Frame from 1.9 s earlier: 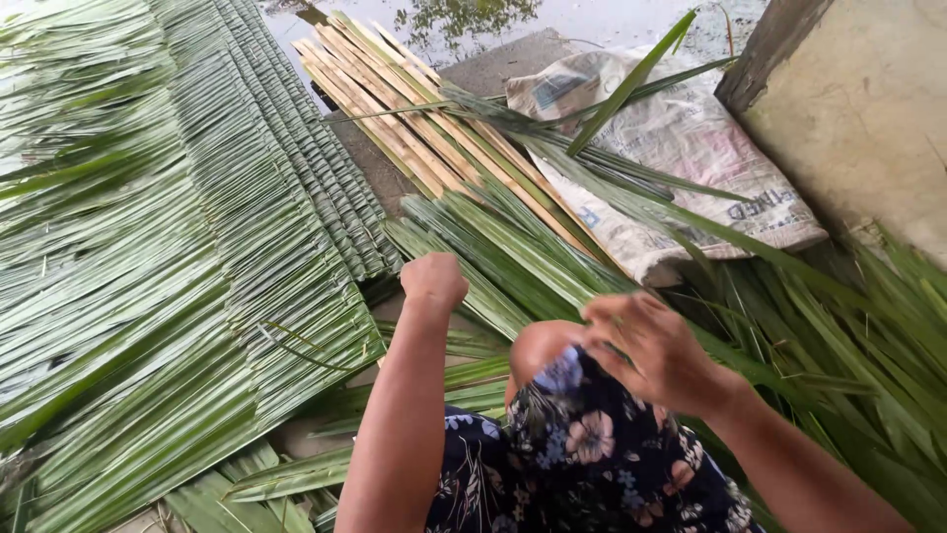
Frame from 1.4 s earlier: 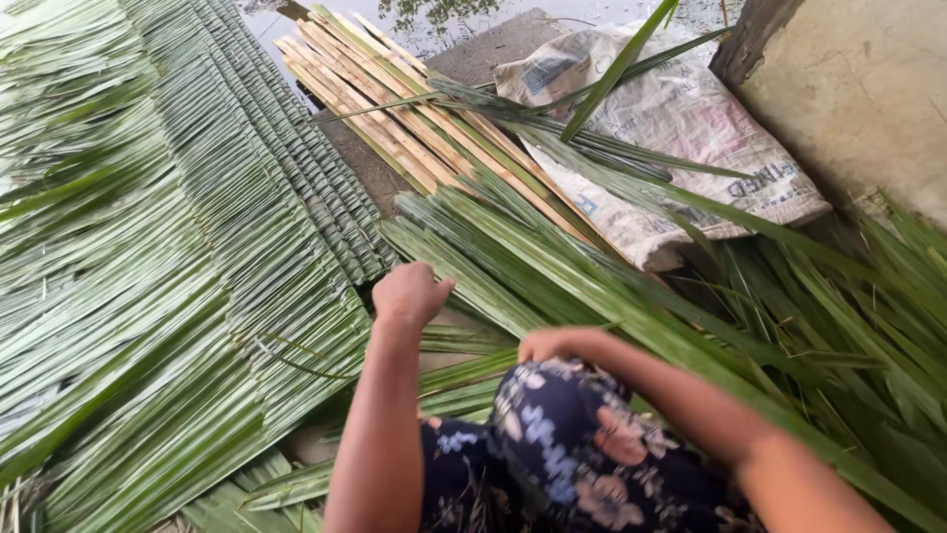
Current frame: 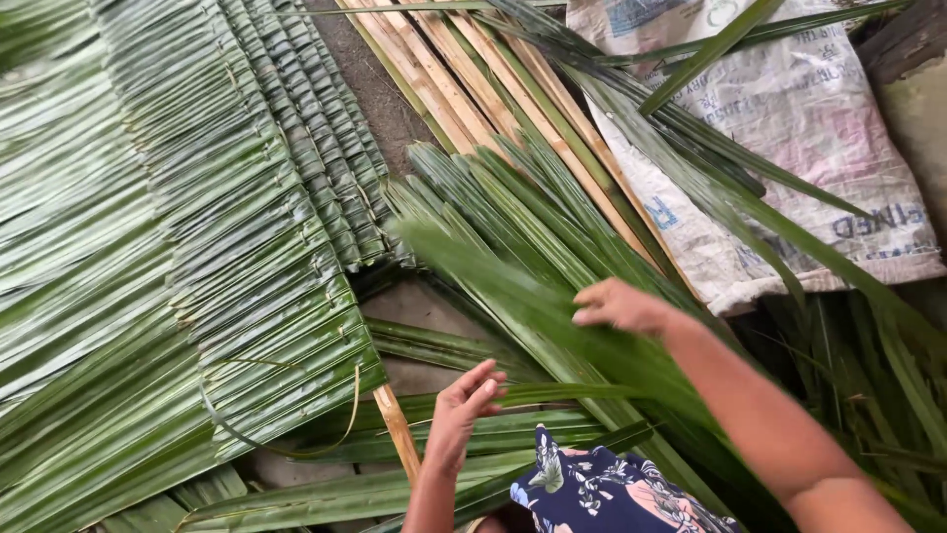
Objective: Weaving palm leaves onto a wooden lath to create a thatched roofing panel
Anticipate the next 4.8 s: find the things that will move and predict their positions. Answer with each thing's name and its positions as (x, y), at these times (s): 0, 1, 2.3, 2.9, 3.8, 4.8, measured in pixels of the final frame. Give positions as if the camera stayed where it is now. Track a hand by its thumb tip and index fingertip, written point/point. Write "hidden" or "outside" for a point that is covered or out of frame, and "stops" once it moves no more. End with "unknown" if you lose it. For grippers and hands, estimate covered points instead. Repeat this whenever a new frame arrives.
long green palm leaf: (592, 326) (609, 400) (528, 382) (510, 389) (497, 386) (494, 388)
long green palm leaf: hidden (553, 276) (549, 264) (541, 324) (514, 348) (504, 356)
left hand: (492, 387)/(491, 364) (489, 374)/(492, 356) (474, 361)/(486, 350) (472, 358)/(471, 361) (469, 354)/(465, 366) (470, 367)/(464, 357)
right hand: (580, 323)/(571, 305) (533, 301)/(534, 287) (532, 264)/(554, 236) (543, 317)/(533, 290) (521, 360)/(514, 349) (527, 368)/(518, 356)

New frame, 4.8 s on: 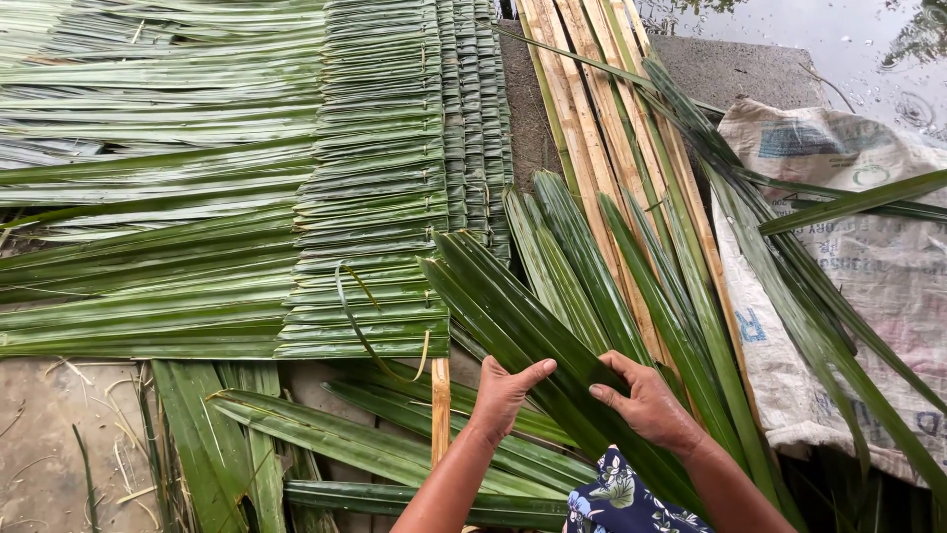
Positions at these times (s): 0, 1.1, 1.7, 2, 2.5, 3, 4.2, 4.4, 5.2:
long green palm leaf: (559, 397) (545, 389) stops
long green palm leaf: (580, 373) (542, 367) (537, 358) (544, 358) (539, 358) stops
left hand: (550, 367)/(546, 356) (400, 385)/(390, 393) (408, 373)/(397, 378) (406, 375)/(397, 379) (423, 371)/(404, 373) (425, 370)/(404, 371) (421, 381)/(405, 381) (416, 385)/(401, 385) (424, 383)/(406, 385)
right hand: (595, 394)/(590, 379) (485, 381)/(478, 376) (484, 366)/(475, 360) (484, 363)/(476, 358) (484, 364)/(475, 357) (485, 366)/(476, 361) (485, 367)/(479, 362) stops

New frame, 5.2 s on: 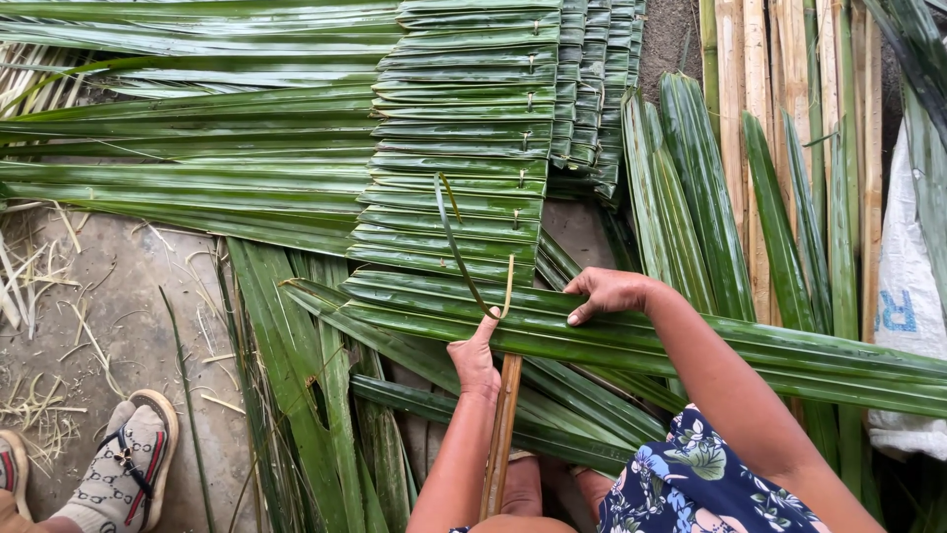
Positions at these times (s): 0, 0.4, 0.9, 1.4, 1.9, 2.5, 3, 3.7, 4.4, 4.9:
long green palm leaf: (633, 351) (633, 348) (664, 355) (665, 355) (664, 353) (668, 350) (718, 359) (670, 341) (607, 286) (431, 319)
long green palm leaf: (633, 327) (633, 329) (667, 325) (668, 327) (667, 327) (680, 327) (696, 329) (672, 322) (610, 255) (431, 285)
left hand: (499, 319)/(479, 316) (498, 317)/(476, 312) (506, 312)/(486, 307) (505, 307)/(483, 304) (502, 309)/(482, 307) (502, 311)/(483, 307) (499, 310)/(481, 305) (494, 307)/(482, 309) (470, 320)/(482, 356) (331, 326)/(342, 310)
right hand: (569, 328)/(566, 320) (574, 314)/(573, 282) (566, 333)/(585, 302) (561, 339)/(579, 301) (558, 338)/(577, 302) (563, 316)/(588, 291) (544, 304)/(565, 304) (517, 303)/(541, 312) (493, 295)/(499, 287) (497, 291)/(502, 285)

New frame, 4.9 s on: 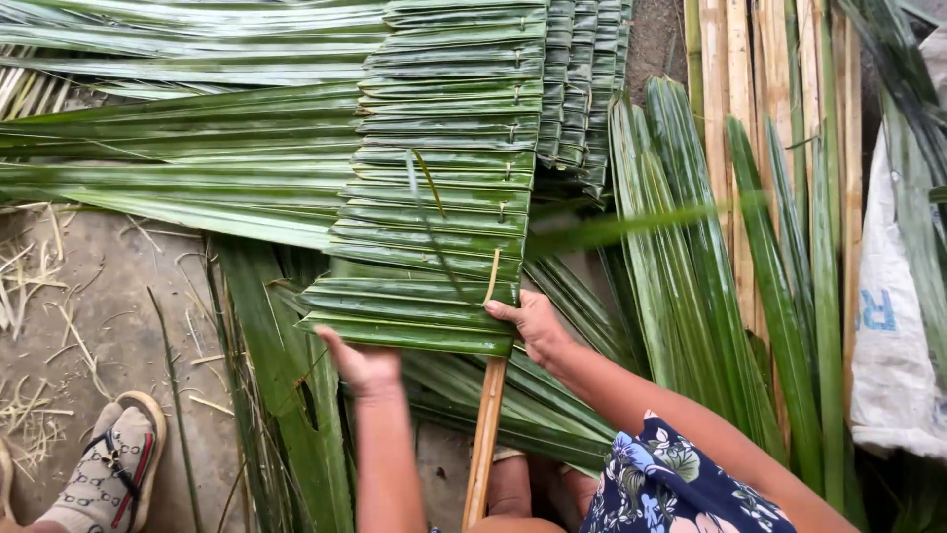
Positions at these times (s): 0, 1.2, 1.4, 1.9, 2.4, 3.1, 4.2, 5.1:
long green palm leaf: (422, 333) (327, 320) (326, 320) (316, 330) (318, 325) (326, 330) (319, 321) (316, 325)
long green palm leaf: (422, 299) (335, 295) (335, 296) (326, 301) (328, 296) (337, 302) (333, 296) (336, 293)
left hand: (321, 339)/(332, 323) (465, 312)/(454, 315) (461, 311)/(451, 314) (473, 315)/(447, 313) (470, 315)/(452, 317) (465, 312)/(452, 317) (467, 307)/(458, 313) (460, 312)/(451, 320)
right hand: (487, 305)/(493, 300) (481, 309)/(485, 306) (483, 308)/(487, 305) (486, 301)/(493, 315) (507, 286)/(503, 283) (501, 343)/(503, 364) (505, 327)/(505, 349) (502, 276)/(511, 280)

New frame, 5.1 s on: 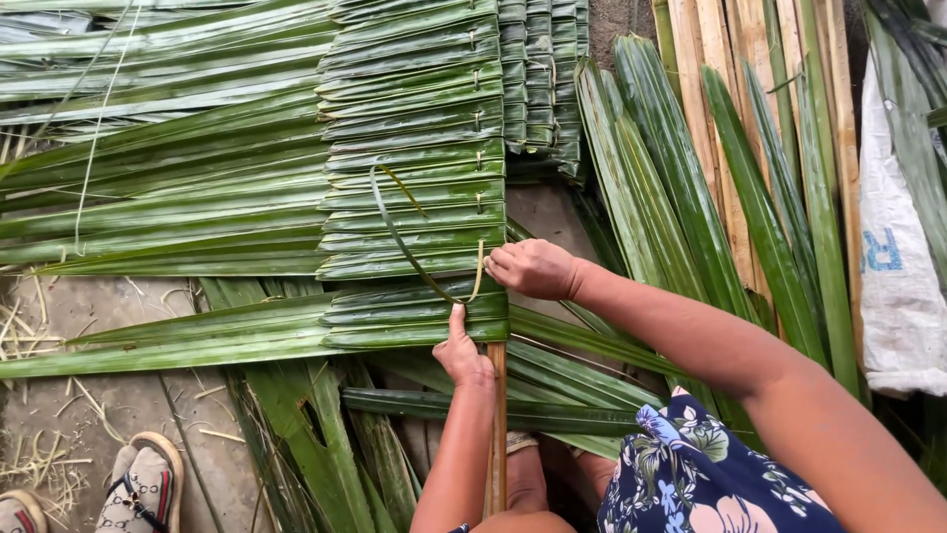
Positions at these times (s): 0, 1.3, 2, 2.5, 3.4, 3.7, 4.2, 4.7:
long green palm leaf: (318, 341) (296, 352) (286, 327) (288, 330) (295, 349) stops
long green palm leaf: (329, 308) (308, 320) (305, 306) stops
right hand: (489, 264)/(499, 266) (515, 276)/(499, 282) (496, 287)/(497, 305) (500, 283)/(496, 294) (500, 348)/(506, 312) (496, 349)/(493, 311) (507, 286)/(504, 305) (498, 347)/(496, 338)

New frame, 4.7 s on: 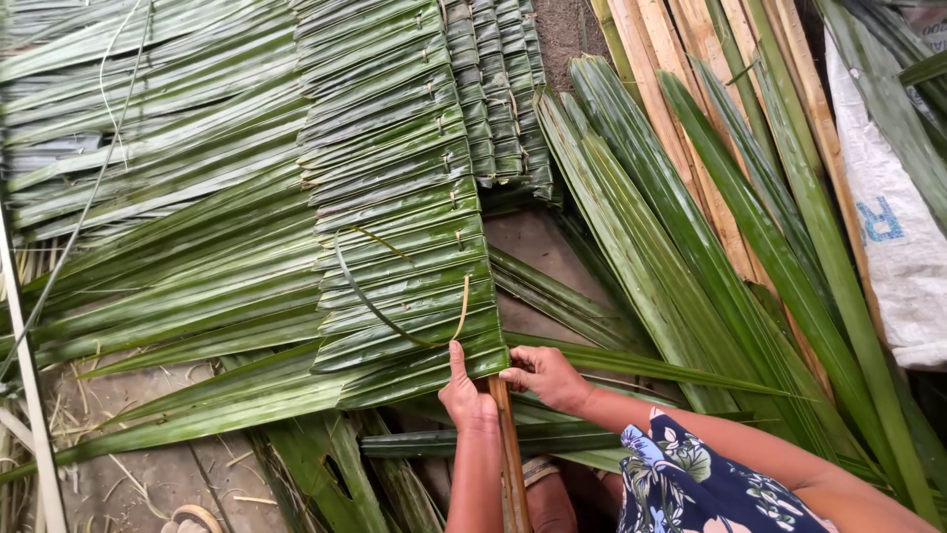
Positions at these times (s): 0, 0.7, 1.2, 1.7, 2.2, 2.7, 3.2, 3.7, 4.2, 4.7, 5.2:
left hand: (457, 336)/(467, 354) (458, 340)/(469, 349) (467, 333)/(465, 338) (465, 335)/(465, 341) (466, 334)/(461, 344) (469, 332)/(470, 346) (471, 331)/(468, 340) (475, 331)/(464, 336) (470, 328)/(464, 332) (468, 326)/(465, 333) (468, 320)/(461, 323)
right hand: (500, 374)/(497, 366) (503, 367)/(499, 360) (503, 362)/(499, 359) (502, 311)/(488, 322) (508, 331)/(508, 339) (499, 368)/(504, 369) (500, 356)/(507, 366) (502, 345)/(510, 354) (478, 314)/(484, 300) (472, 308)/(487, 312) (487, 304)/(490, 292)

